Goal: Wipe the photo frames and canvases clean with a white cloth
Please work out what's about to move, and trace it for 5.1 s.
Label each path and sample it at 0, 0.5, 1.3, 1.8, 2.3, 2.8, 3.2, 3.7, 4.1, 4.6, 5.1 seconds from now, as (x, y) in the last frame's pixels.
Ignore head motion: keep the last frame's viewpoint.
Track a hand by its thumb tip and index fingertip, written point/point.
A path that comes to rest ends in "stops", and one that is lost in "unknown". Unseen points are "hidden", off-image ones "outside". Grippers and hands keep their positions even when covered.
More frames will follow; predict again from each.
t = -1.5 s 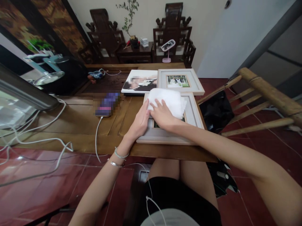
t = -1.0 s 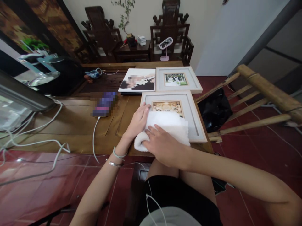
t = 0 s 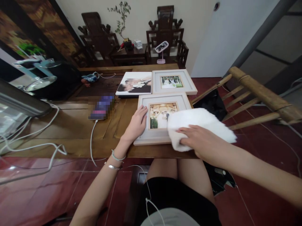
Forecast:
white folded cloth: (199, 127) (203, 105) (166, 92) (200, 107) (198, 106) (208, 129) (188, 129) (182, 81) (182, 98) (181, 126) (178, 101)
right hand: (194, 143)/(182, 145) (200, 117)/(190, 119) (162, 101)/(160, 104) (196, 119)/(189, 120) (194, 115)/(185, 115) (205, 142)/(191, 139) (178, 145)/(171, 146) (198, 100)/(176, 93) (180, 111)/(172, 111) (181, 139)/(167, 138) (177, 114)/(167, 112)

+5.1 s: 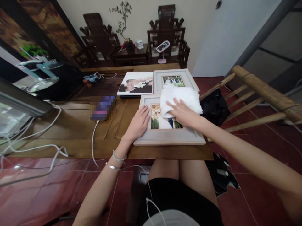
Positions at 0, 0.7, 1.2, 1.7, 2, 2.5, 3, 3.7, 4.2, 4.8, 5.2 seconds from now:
white folded cloth: (180, 101) (177, 107) (175, 118) (164, 111) (162, 96) (160, 128) (190, 129) (220, 130) (196, 97) (165, 93) (200, 96)
left hand: (150, 116)/(151, 108) (150, 116)/(151, 109) (150, 115)/(151, 109) (148, 114)/(148, 103) (147, 114)/(145, 99) (136, 108)/(144, 100) (148, 116)/(150, 107) (143, 118)/(153, 109) (146, 118)/(153, 109) (150, 117)/(152, 111) (150, 116)/(152, 110)
right hand: (179, 114)/(169, 113) (176, 119)/(163, 116) (175, 131)/(162, 131) (158, 125)/(152, 123) (151, 108)/(148, 104) (147, 144)/(147, 145) (181, 145)/(176, 148) (203, 144)/(196, 147) (190, 105)/(182, 104) (160, 103)/(159, 104) (195, 105)/(188, 106)

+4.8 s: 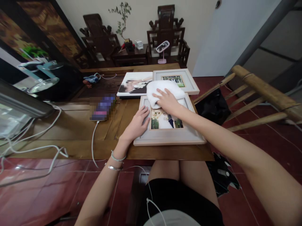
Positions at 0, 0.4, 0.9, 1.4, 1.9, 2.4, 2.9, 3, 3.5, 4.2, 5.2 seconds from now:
white folded cloth: (165, 93) (199, 96) (208, 125) (200, 109) (200, 113) (207, 130) (169, 126) (176, 117) (180, 100) (179, 114) (177, 112)
right hand: (160, 103)/(158, 104) (195, 105)/(188, 106) (207, 139)/(194, 138) (198, 121)/(189, 121) (198, 123)/(188, 123) (199, 142)/(192, 147) (173, 137)/(161, 140) (192, 125)/(173, 122) (182, 111)/(173, 112) (179, 128)/(167, 126) (178, 126)/(165, 123)

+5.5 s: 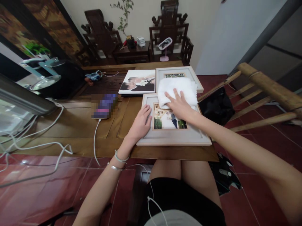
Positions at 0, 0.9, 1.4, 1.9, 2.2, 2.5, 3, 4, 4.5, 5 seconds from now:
white folded cloth: (177, 92) (169, 104) (166, 125) (191, 128) (183, 128) (181, 108) (160, 92) (211, 110) (210, 111) (185, 130)
left hand: (152, 116)/(154, 108) (150, 113)/(152, 103) (139, 108)/(147, 99) (154, 114)/(155, 108) (150, 111)/(153, 106) (153, 114)/(155, 109) (147, 120)/(159, 115) (149, 117)/(154, 108) (147, 118)/(153, 108) (149, 115)/(154, 108)
right hand: (174, 107)/(166, 105) (162, 117)/(156, 116) (151, 141)/(150, 139) (176, 143)/(171, 141) (172, 146)/(166, 143) (176, 116)/(168, 119) (155, 104)/(153, 104) (208, 121)/(196, 122) (204, 124)/(195, 125) (172, 145)/(167, 147)

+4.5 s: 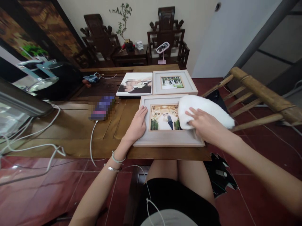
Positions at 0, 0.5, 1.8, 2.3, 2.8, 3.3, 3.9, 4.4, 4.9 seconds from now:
white folded cloth: (203, 112) (179, 131) (179, 137) (174, 95) (177, 137) (169, 94) (163, 126) (159, 100) (161, 133)
left hand: (143, 119)/(149, 109) (145, 116)/(150, 109) (144, 117)/(150, 110) (143, 117)/(150, 110) (144, 117)/(150, 110) (144, 117)/(150, 110) (145, 112)/(147, 105) (145, 114)/(144, 101) (138, 109)/(146, 103)
right hand: (197, 125)/(189, 125) (166, 145)/(162, 147) (181, 152)/(165, 148) (174, 106)/(162, 105) (180, 154)/(161, 152) (168, 108)/(159, 107) (161, 141)/(151, 142) (154, 112)/(145, 108) (152, 150)/(149, 151)

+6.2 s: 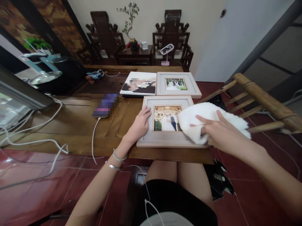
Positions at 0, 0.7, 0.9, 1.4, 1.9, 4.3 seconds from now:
white folded cloth: (211, 123) (158, 96) (174, 95) (209, 123) (170, 107) (197, 137)
light wooden frame with golden-toned wedding photo: (168, 119) (168, 119) (168, 119) (168, 119) (168, 119) (189, 75)
left hand: (148, 117)/(154, 112) (147, 117)/(155, 113) (147, 117)/(155, 113) (147, 116)/(154, 111) (148, 114)/(151, 106) unknown
right hand: (214, 133)/(201, 138) (154, 105)/(151, 106) (170, 103)/(165, 106) (204, 135)/(194, 135) (168, 120)/(156, 117) (220, 86)/(221, 77)

